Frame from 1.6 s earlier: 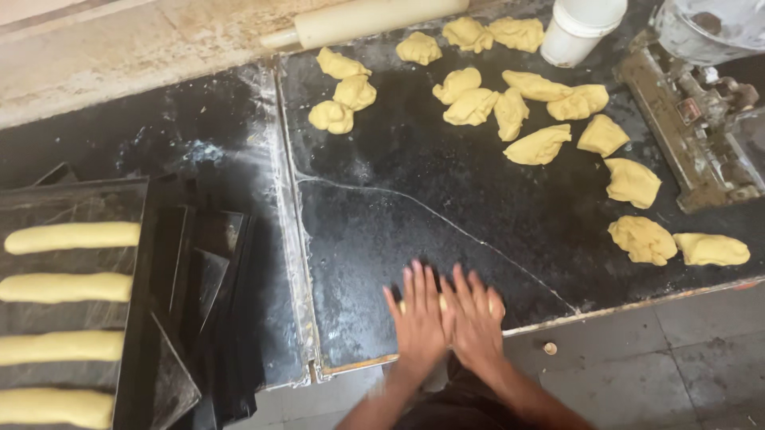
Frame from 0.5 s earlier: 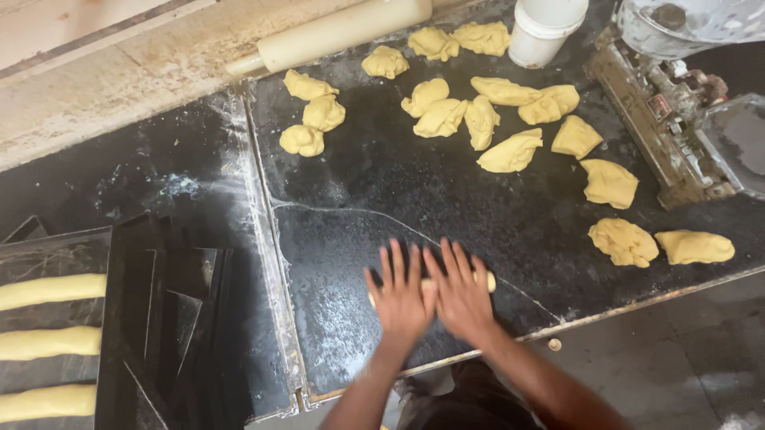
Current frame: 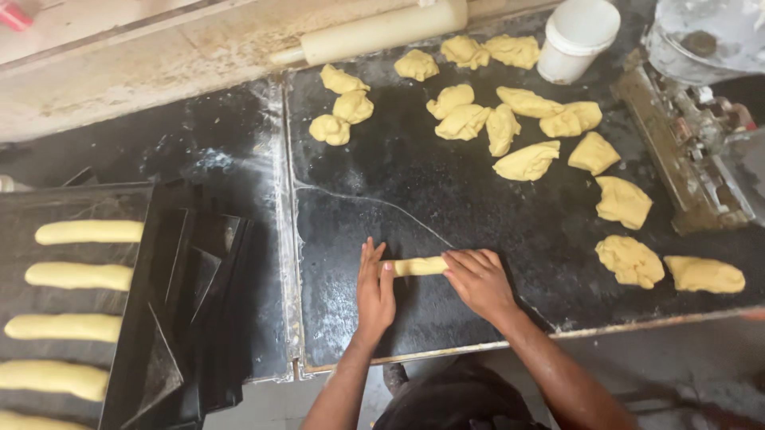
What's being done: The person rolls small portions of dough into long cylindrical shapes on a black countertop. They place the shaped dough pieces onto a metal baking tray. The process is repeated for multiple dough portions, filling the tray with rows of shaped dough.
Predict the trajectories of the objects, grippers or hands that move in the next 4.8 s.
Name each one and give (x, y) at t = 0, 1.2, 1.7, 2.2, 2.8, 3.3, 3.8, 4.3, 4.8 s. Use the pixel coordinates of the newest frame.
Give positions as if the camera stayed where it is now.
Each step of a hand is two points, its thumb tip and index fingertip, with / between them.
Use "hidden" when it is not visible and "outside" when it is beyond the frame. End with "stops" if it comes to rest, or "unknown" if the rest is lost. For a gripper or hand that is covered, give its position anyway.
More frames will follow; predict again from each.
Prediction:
yellow dough piece: (423, 266) (418, 283) (420, 283) (418, 283) (430, 282) (433, 275) (432, 261) (431, 263) (432, 287)
left hand: (385, 266)/(381, 247) (416, 305)/(415, 281) (416, 309)/(416, 280) (418, 312)/(415, 279) (417, 304)/(416, 278) (414, 248)/(412, 228) (431, 230)/(417, 201) (430, 240)/(412, 209) (411, 280)/(398, 246)
right hand: (446, 275)/(443, 257) (449, 272)/(441, 262) (450, 281)/(450, 278) (446, 273)/(449, 268) (555, 313)/(548, 314) (457, 264)/(462, 249) (430, 235)/(435, 204) (428, 242)/(432, 212) (456, 289)/(458, 259)

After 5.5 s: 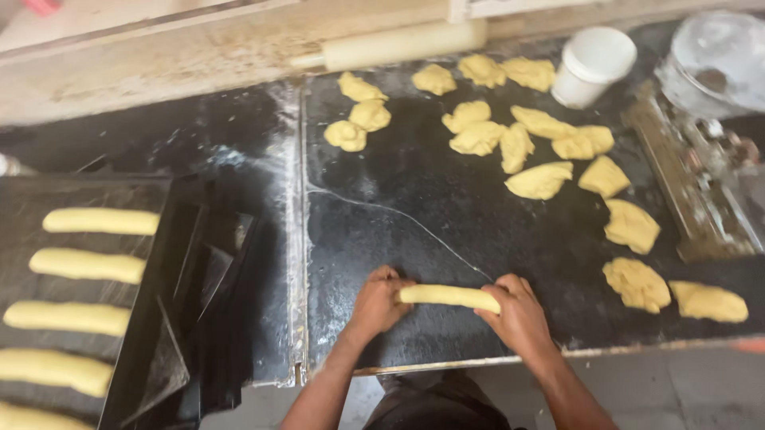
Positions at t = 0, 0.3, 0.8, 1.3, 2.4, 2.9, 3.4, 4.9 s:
yellow dough piece: (449, 296) (409, 312) (143, 353) outside outside outside stops
yellow dough piece: (345, 136) (345, 136) (345, 136) (345, 136) (345, 136) (345, 136) (345, 136) (403, 308)
left hand: (409, 305)/(415, 283) (379, 336)/(380, 308) (69, 402)/(80, 361) outside outside outside (124, 360)/(122, 312) (370, 322)/(378, 312)
right hand: (477, 312)/(482, 291) (440, 318)/(429, 288) (172, 355)/(147, 320) outside outside outside (281, 257)/(287, 244) (393, 310)/(402, 304)

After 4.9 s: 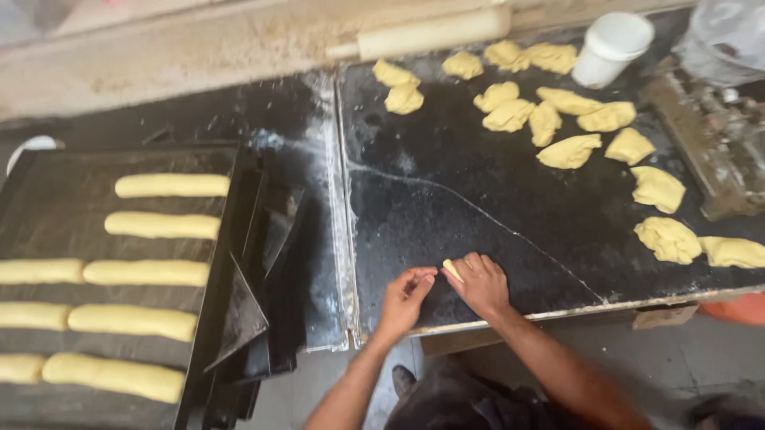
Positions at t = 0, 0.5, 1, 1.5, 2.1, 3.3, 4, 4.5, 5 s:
yellow dough piece: (454, 270) (518, 275) (481, 278) (485, 286) (483, 233) (485, 273) (480, 268) (482, 264) (487, 268)
left hand: (433, 277)/(437, 269) (482, 266)/(522, 229) (485, 198)/(470, 183) (496, 310)/(478, 257) (481, 209)/(473, 214) (452, 266)/(441, 263) (478, 293)/(477, 254) (479, 234)/(476, 221) (475, 281)/(480, 257)
right hand: (446, 271)/(453, 266) (497, 281)/(517, 262) (477, 252)/(471, 257) (489, 294)/(485, 263) (481, 218)/(481, 219) (519, 272)/(528, 262) (488, 275)/(488, 246) (483, 225)/(485, 223) (495, 266)/(492, 257)

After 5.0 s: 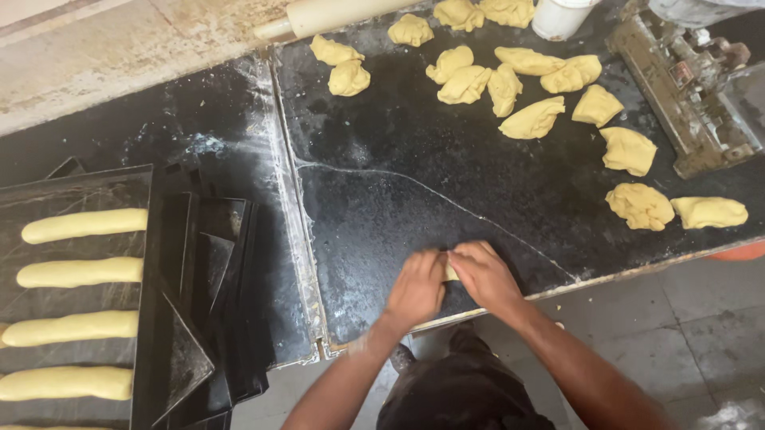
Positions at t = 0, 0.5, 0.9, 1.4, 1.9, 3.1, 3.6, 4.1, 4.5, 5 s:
yellow dough piece: (451, 268) (450, 275) (442, 272) (438, 266) (458, 290) (452, 231) (461, 256) (458, 253) (446, 256) (448, 265)
left hand: (440, 283)/(442, 258) (453, 325)/(442, 280) (371, 263)/(382, 250) (372, 243)/(379, 232) (468, 299)/(447, 262) (453, 204)/(435, 173) (440, 256)/(423, 224) (423, 271)/(417, 240) (443, 291)/(422, 249) (456, 275)/(442, 241)
right hand: (458, 267)/(454, 257) (451, 309)/(453, 282) (419, 243)/(418, 214) (435, 239)/(440, 210) (453, 292)/(453, 264) (453, 206)/(459, 173) (473, 261)/(482, 228) (480, 270)/(487, 244) (450, 282)/(457, 244) (447, 272)/(448, 238)

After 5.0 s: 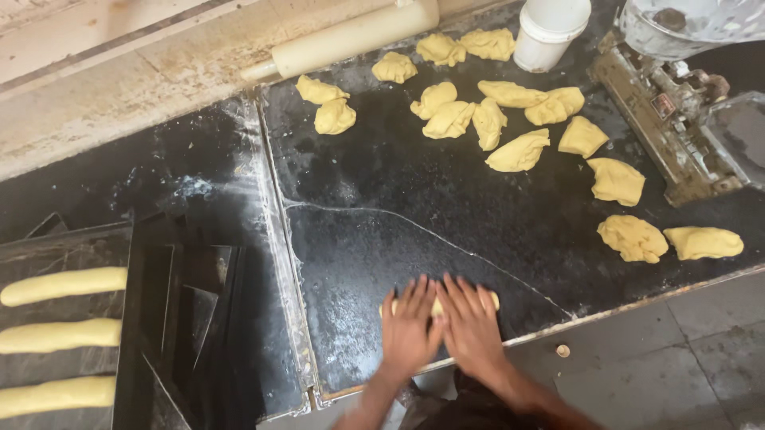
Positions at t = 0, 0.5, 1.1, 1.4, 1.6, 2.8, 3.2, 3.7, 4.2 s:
yellow dough piece: (439, 306) (441, 291) (437, 298) (431, 297) (386, 316) outside outside outside outside
left hand: (447, 316)/(432, 279) (447, 301)/(433, 261) (406, 323)/(390, 288) (390, 323)/(386, 299) (331, 365)/(329, 323) outside outside outside (155, 353)/(158, 313)
right hand: (437, 313)/(437, 278) (434, 296)/(436, 253) (472, 317)/(489, 273) (455, 308)/(454, 278) (413, 323)/(401, 281) outside outside outside (341, 205)/(341, 186)

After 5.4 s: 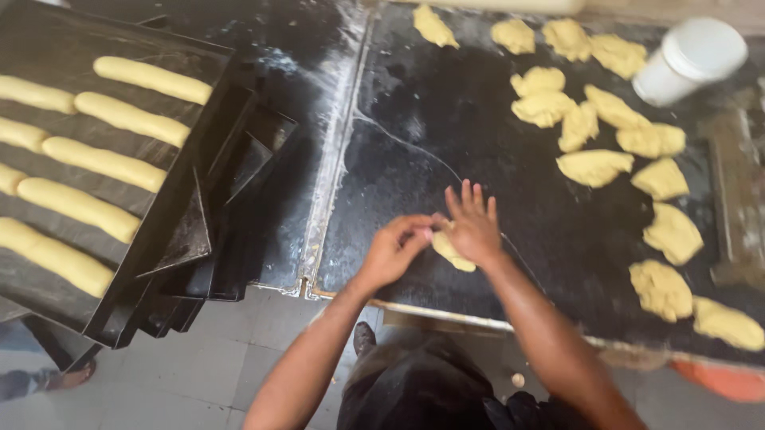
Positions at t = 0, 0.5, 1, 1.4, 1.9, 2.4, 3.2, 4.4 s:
yellow dough piece: (453, 248) (458, 264) (472, 277) (473, 282) (470, 279) (478, 227) (468, 272) (476, 266)
left hand: (429, 241)/(429, 226) (429, 253)/(437, 232) (453, 169)/(469, 141) (486, 233)/(472, 202) (472, 282)/(472, 240) (495, 204)/(483, 211) (465, 303)/(471, 260) (467, 293)/(478, 251)
right hand: (437, 219)/(453, 186) (450, 252)/(459, 255) (436, 296)/(472, 257) (488, 232)/(512, 204) (469, 288)/(477, 258) (491, 216)/(491, 219) (465, 308)/(479, 268) (469, 290)/(483, 258)

